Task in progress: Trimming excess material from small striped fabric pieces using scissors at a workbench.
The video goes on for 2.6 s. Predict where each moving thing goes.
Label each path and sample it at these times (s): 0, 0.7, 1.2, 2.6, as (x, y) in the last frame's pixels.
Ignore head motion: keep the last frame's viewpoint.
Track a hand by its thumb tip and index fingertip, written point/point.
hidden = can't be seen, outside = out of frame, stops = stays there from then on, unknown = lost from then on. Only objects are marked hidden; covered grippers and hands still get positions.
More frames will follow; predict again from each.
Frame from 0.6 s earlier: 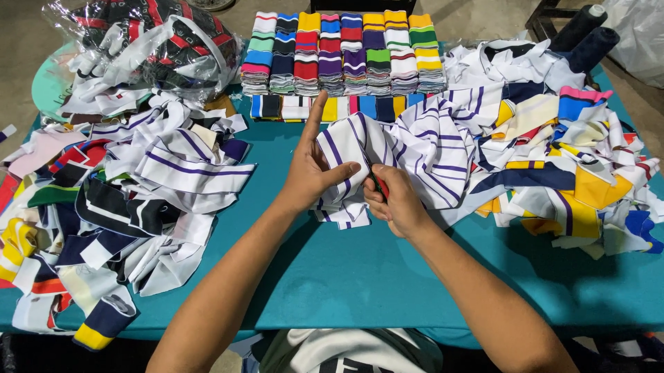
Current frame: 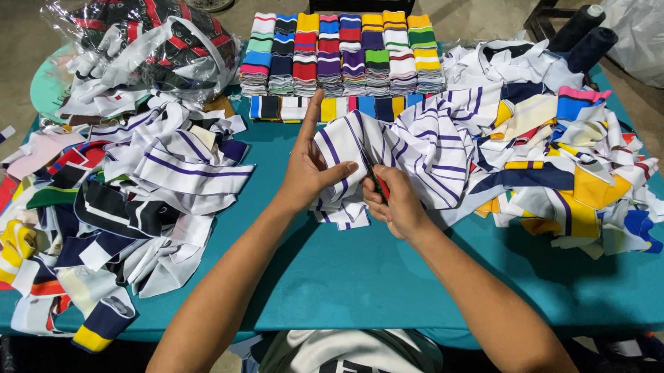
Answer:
left hand: (354, 171)/(315, 92) (356, 174)/(318, 93) (357, 175)/(323, 93) (358, 175)/(329, 95)

